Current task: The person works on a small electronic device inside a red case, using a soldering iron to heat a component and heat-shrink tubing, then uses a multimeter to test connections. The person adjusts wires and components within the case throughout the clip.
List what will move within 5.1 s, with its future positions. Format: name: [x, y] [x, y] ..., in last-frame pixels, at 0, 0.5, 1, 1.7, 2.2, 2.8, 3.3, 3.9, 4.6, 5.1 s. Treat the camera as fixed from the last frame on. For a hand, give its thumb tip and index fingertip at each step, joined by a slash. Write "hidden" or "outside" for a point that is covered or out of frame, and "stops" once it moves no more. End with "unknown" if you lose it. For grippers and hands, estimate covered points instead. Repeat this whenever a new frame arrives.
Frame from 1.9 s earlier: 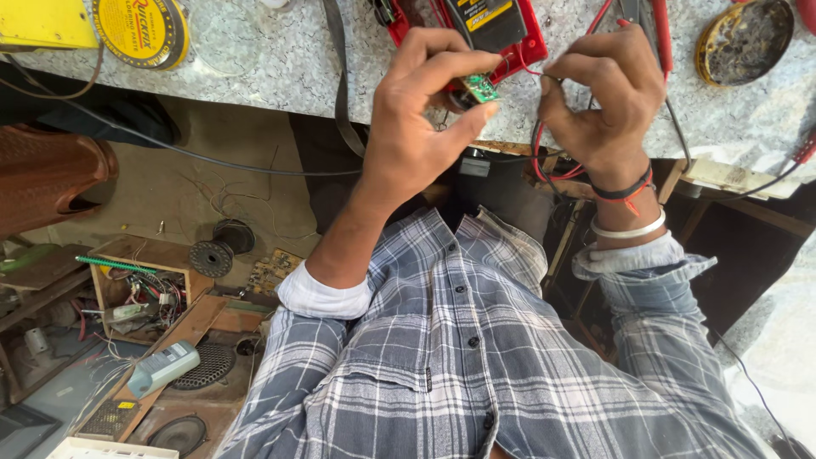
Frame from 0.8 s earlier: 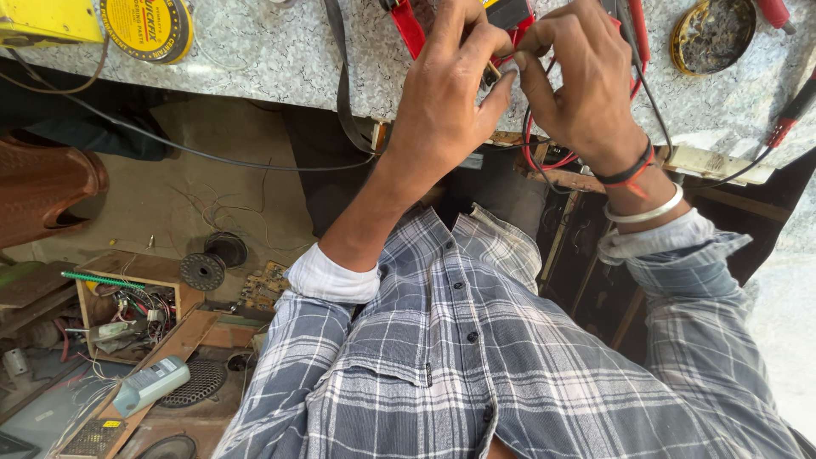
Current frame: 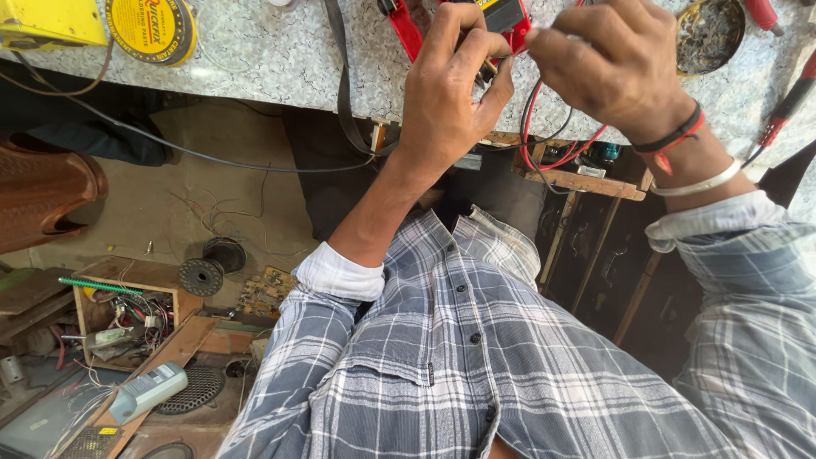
small green circuit board: [486, 74] [497, 64] [504, 63] [508, 56] [512, 50] [513, 56] [523, 49] [524, 40] stops
thin red wire: [519, 51] [539, 23] [543, 27] outside outside outside outside outside outside outside
left hand: [513, 62]/[500, 52] [527, 49]/[514, 38] [532, 53]/[521, 35] [540, 45]/[533, 24] [545, 39]/[536, 18] [545, 43]/[539, 21] [554, 42]/[553, 12] [561, 30]/[559, 6] stops
right hand: [548, 47]/[539, 44] [560, 42]/[525, 35] [545, 51]/[551, 55] [559, 34]/[562, 26] [566, 25]/[573, 10] [571, 33]/[565, 49] [565, 24]/[580, 13] [581, 29]/[585, 11] [599, 6]/outside [572, 22]/[574, 37]

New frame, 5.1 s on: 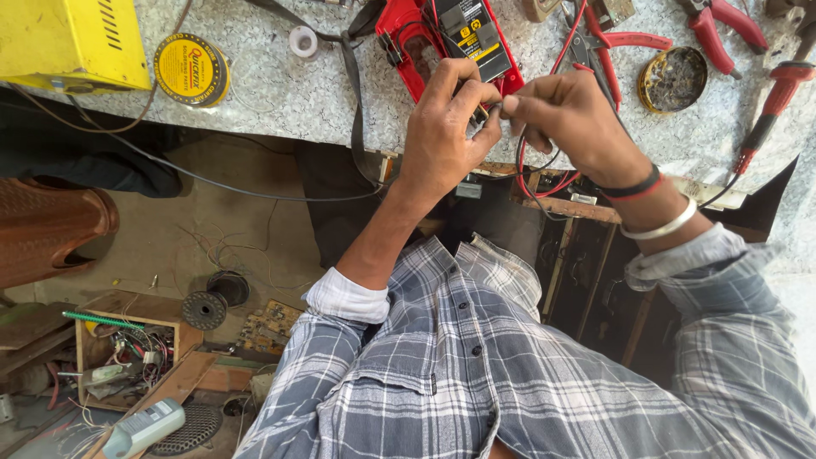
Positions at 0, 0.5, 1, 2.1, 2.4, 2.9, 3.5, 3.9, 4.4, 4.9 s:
small green circuit board: [478, 116] [477, 116] [468, 112] [477, 128] [477, 128] [477, 128] [490, 135] [499, 135] [502, 143] [498, 152]
thin red wire: [501, 103] [504, 103] hidden [527, 120] stops
left hand: [500, 113]/[492, 97] [499, 113]/[494, 96] [492, 119]/[481, 79] [408, 123]/[400, 114] [407, 128]/[399, 118] [421, 133]/[412, 121] [487, 150]/[483, 116] [499, 151]/[495, 120] [501, 159]/[494, 129] [497, 166]/[494, 139]
right hand: [511, 106]/[515, 114] [515, 105]/[512, 97] [649, 93]/[649, 87] [658, 108]/[662, 89] [661, 114]/[663, 92] [708, 138]/[736, 97] [536, 184]/[537, 128] [532, 186]/[540, 117] [536, 193]/[534, 134] [538, 185]/[533, 133]

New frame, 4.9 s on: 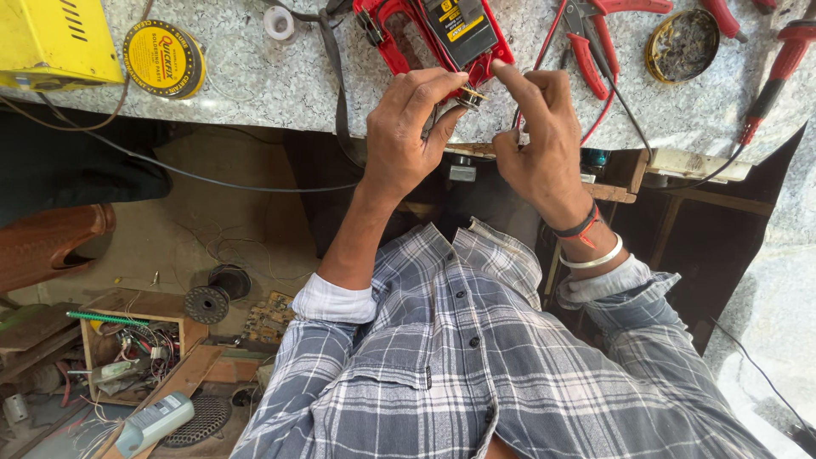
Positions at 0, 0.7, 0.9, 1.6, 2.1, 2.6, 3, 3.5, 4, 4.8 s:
small green circuit board: [469, 97] [455, 107] [448, 106] [442, 107] [442, 108] [443, 110] [438, 109] stops
left hand: [468, 109]/[461, 74] [459, 129]/[448, 89] [457, 123]/[441, 87] [449, 127]/[435, 88] [448, 127]/[434, 88] [447, 127]/[436, 88] [446, 127]/[432, 89] stops
right hand: [514, 131]/[504, 66] [654, 104]/[671, 82] [565, 139]/[554, 90] [524, 142]/[478, 91] [507, 154]/[497, 88] [500, 150]/[480, 120] [506, 148]/[489, 96] [502, 138]/[485, 98] [647, 95]/[703, 57] [635, 83]/[650, 54]

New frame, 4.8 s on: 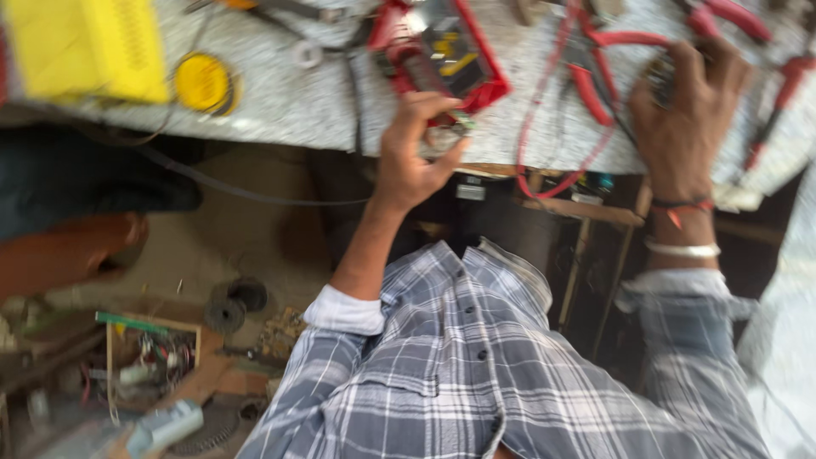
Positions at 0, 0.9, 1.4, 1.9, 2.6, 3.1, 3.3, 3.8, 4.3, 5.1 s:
white solder wire tube: [305, 55] [310, 60] [329, 59] [335, 81] [403, 127] [458, 154] [565, 191] [732, 120] hidden hidden
red and black soldering iron: [784, 92] [784, 92] hidden hidden [660, 132] [762, 175] outside [771, 297] [770, 240] [766, 221]
left hand: [464, 138]/[451, 101] [329, 64]/[296, 34] [339, 59]/[334, 37] [358, 73]/[337, 49] [434, 121]/[396, 90] [485, 149]/[487, 136] [580, 197]/[587, 182] [719, 140]/[723, 120] [726, 126]/[717, 120] [720, 130]/[715, 121]
right hand: [655, 100]/[670, 72] [757, 102]/[781, 69] unknown

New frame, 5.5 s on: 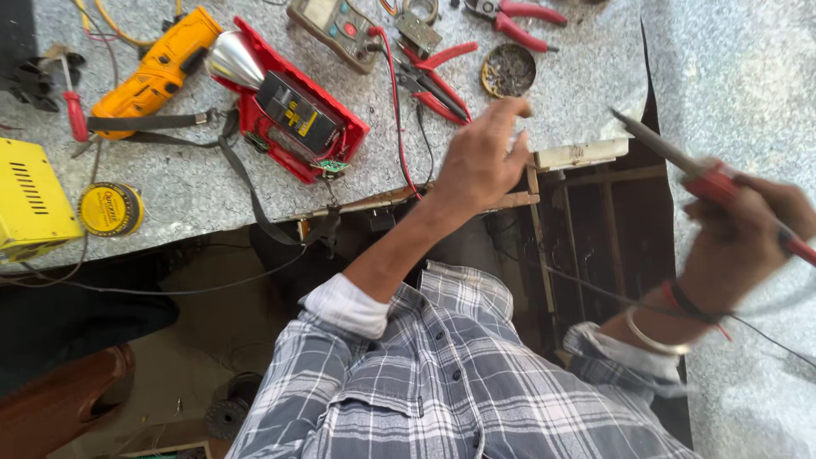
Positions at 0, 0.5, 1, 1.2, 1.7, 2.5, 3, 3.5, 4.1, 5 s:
white solder wire tube: hidden [339, 190] [260, 206] [251, 203] [259, 179] [285, 170] [291, 170] [291, 167] [215, 163] [214, 165]
red and black soldering iron: [714, 185] [512, 83] [448, 110] [386, 122] [309, 143] [334, 148] [333, 152] [332, 152] [308, 193] [302, 192]
left hand: [524, 133]/[521, 109] [364, 182]/[352, 169] [285, 195]/[269, 185] [273, 187]/[262, 183] [284, 163]/[271, 153] [325, 162]/[281, 126] [330, 162]/[287, 124] [329, 159]/[286, 127] [236, 147]/[229, 150] [235, 150]/[230, 152]
right hand: [734, 184]/[732, 179] [567, 96]/[566, 94] [558, 96]/[531, 107] [525, 98]/[508, 109] [489, 121]/[477, 133] [491, 128]/[477, 142] [489, 132]/[475, 146] [489, 132]/[475, 147] [426, 220]/[427, 200] [417, 217]/[411, 200]

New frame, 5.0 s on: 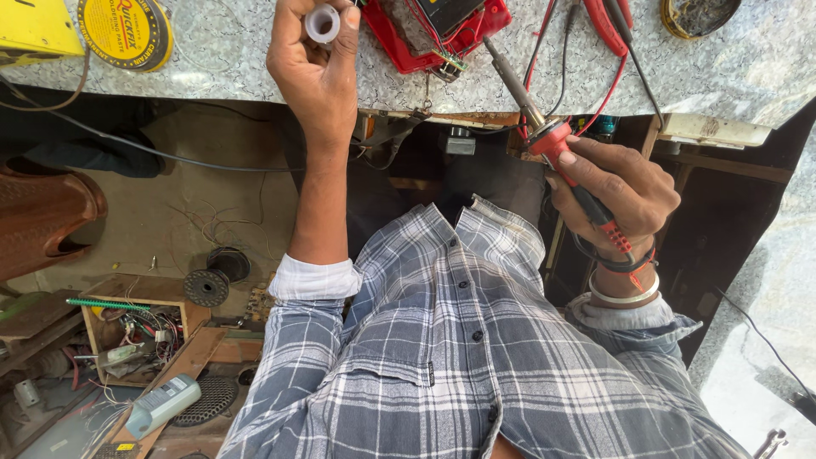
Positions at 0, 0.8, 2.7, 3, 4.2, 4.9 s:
small green circuit board: [447, 65] [447, 65] [447, 65] [447, 65] [479, 42] [484, 48]
white solder wire tube: [323, 24] [323, 23] hidden [265, 22] stops
red and black soldering iron: [551, 140] [554, 137] outside outside stops
left hand: [354, 12]/[344, 12] [354, 9]/[341, 6] [310, 30]/[286, 8] [325, 86]/[307, 69] [479, 57]/[461, 16] [481, 66]/[486, 29]
right hand: [548, 174]/[563, 156] [547, 173]/[563, 155] outside unknown

